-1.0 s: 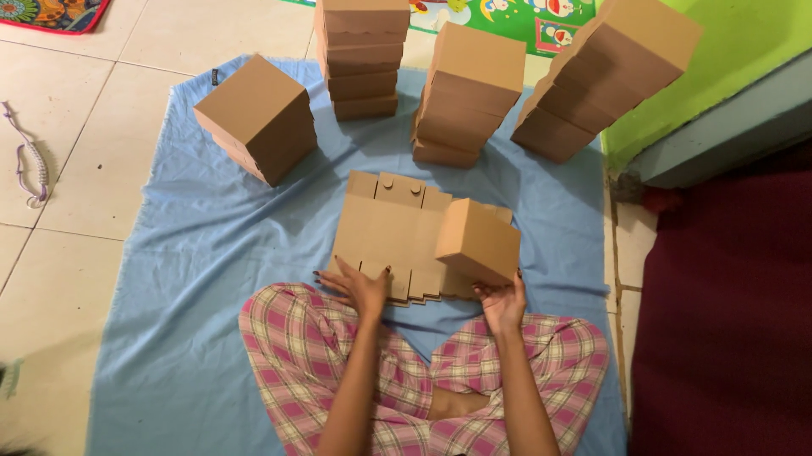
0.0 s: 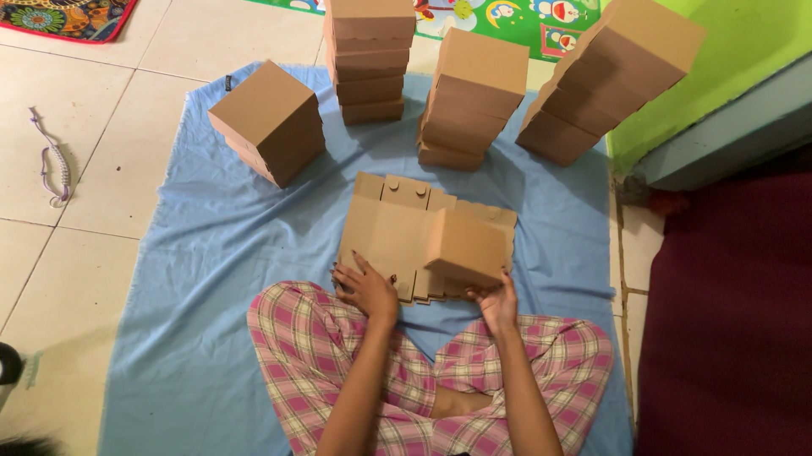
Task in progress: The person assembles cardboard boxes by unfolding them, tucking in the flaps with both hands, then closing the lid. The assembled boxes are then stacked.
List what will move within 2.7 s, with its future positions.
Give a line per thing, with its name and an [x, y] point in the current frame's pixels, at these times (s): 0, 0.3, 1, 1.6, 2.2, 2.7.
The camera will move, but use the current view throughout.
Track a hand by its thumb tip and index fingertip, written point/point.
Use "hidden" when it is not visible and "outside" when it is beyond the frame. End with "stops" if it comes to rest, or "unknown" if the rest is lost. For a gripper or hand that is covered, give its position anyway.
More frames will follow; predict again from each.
assembled brown cardboard box: [467, 247] [449, 255] stops
left hand: [392, 279]/[356, 253] [392, 279]/[354, 247] [376, 263]/[365, 253] [372, 263]/[372, 259] [377, 251]/[376, 249] [378, 266]/[371, 250]
right hand: [505, 270]/[491, 268] [488, 272]/[481, 270] [483, 271]/[475, 273] stops

